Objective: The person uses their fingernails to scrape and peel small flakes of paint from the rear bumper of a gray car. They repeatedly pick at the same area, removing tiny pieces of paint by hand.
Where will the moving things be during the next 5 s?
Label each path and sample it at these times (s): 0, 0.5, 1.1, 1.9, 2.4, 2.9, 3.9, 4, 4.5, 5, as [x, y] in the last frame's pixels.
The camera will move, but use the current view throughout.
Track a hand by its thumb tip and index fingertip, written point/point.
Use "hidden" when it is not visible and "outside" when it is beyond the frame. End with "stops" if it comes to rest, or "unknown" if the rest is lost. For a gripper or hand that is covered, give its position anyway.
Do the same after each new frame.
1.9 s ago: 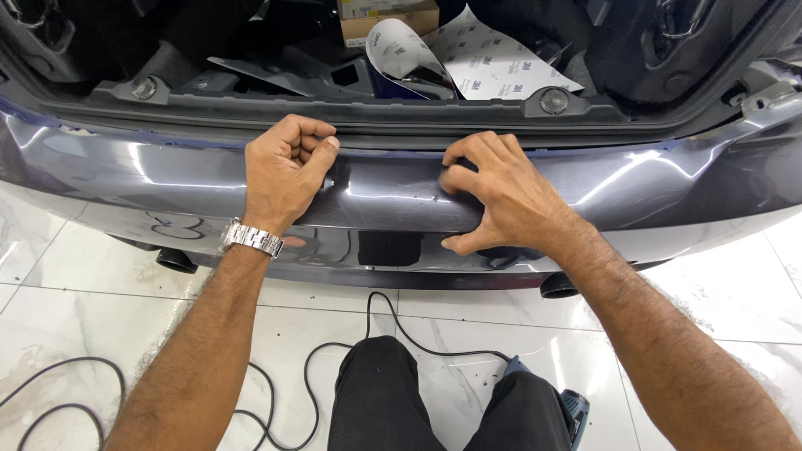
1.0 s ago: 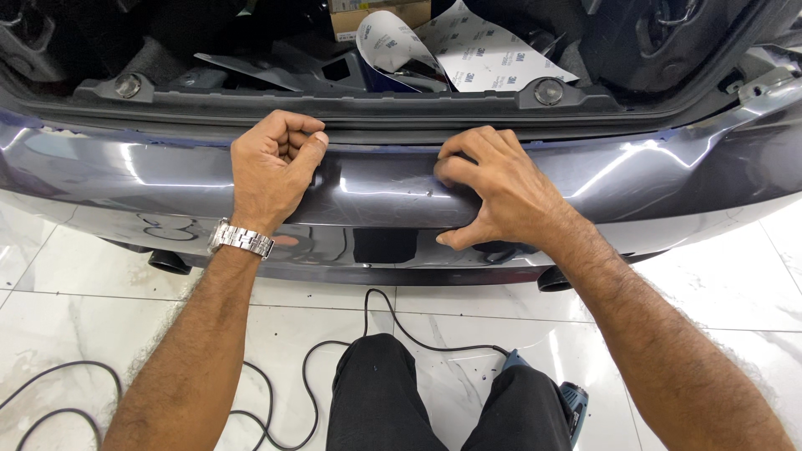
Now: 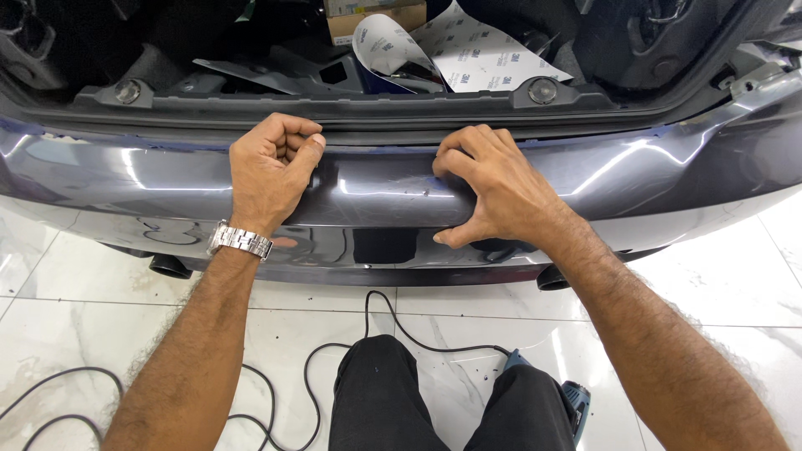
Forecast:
right hand: [444, 238]/[451, 188] [442, 238]/[442, 176] [437, 233]/[442, 194] [424, 190]/[448, 189] [433, 185]/[443, 190] [439, 176]/[449, 188] [425, 178]/[449, 179] [426, 180]/[450, 184] [448, 180]/[457, 185] [433, 188]/[450, 189]

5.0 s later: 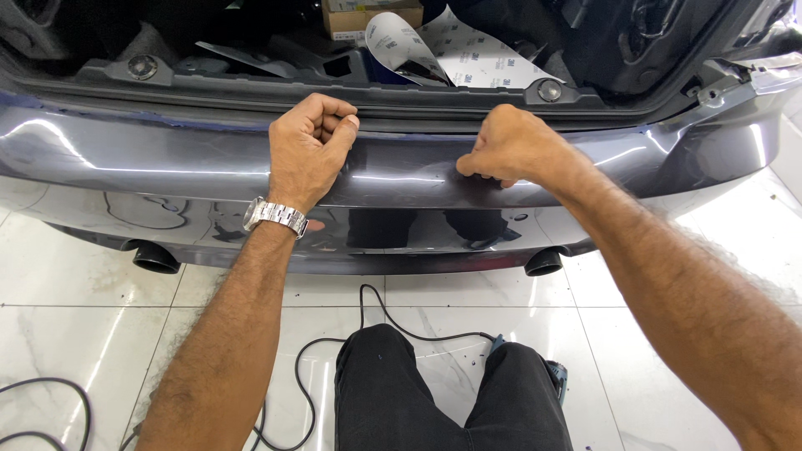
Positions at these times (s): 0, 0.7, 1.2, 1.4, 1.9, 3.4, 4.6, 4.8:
right hand: [462, 173]/[476, 174] [454, 165]/[475, 168] [475, 163]/[486, 174] [482, 166]/[489, 177] [495, 169]/[509, 180] [493, 227]/[495, 214] [483, 174]/[492, 174] [482, 172]/[493, 174]

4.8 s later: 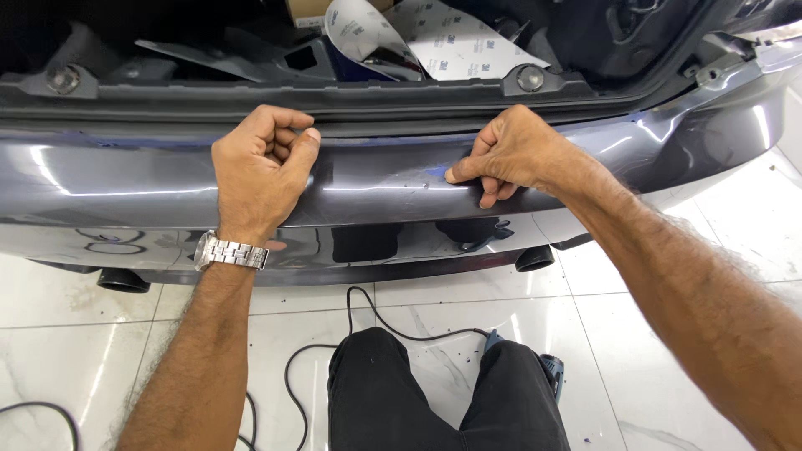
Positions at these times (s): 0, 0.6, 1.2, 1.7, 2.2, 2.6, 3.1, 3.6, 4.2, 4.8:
right hand: [455, 178]/[467, 179] [458, 179]/[469, 182] [457, 177]/[467, 179] [442, 182]/[448, 184] [430, 208]/[435, 221] [468, 240]/[479, 232] [453, 183]/[457, 175] stops

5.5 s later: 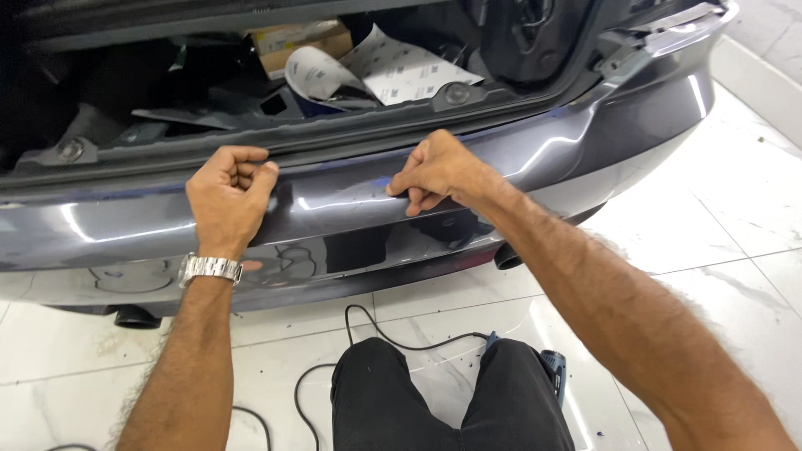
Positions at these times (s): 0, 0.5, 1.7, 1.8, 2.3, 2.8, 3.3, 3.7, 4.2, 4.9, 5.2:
right hand: [391, 189]/[397, 188] [402, 201]/[402, 194] [371, 182]/[379, 175] [365, 185]/[379, 178] [362, 184]/[374, 188] [370, 178]/[378, 184] [364, 181]/[381, 188] [375, 173]/[384, 185] [371, 176]/[384, 185] [370, 180]/[366, 175] [361, 178]/[367, 176]

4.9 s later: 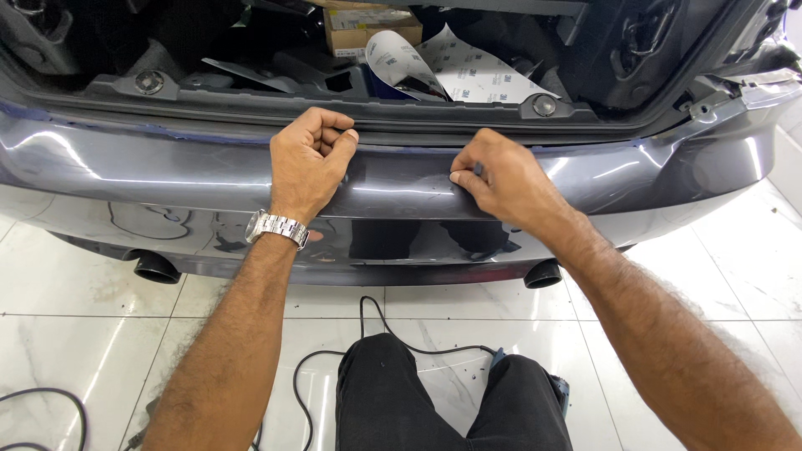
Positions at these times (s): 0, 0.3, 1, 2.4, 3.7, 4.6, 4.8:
right hand: [458, 174]/[453, 168] [451, 170]/[454, 169] [464, 163]/[461, 165] [457, 171]/[463, 172] [471, 173]/[474, 178] [538, 142]/[521, 149] [545, 152]/[534, 157]

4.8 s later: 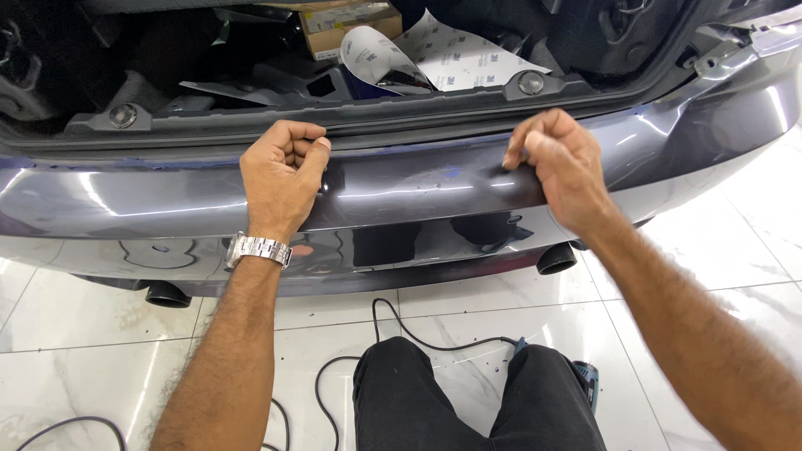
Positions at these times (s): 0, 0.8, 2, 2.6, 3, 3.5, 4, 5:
right hand: [530, 136]/[519, 143] [478, 216]/[477, 185] [456, 170]/[459, 177] [449, 175]/[455, 179] [440, 181]/[458, 177] [447, 180]/[453, 178] stops

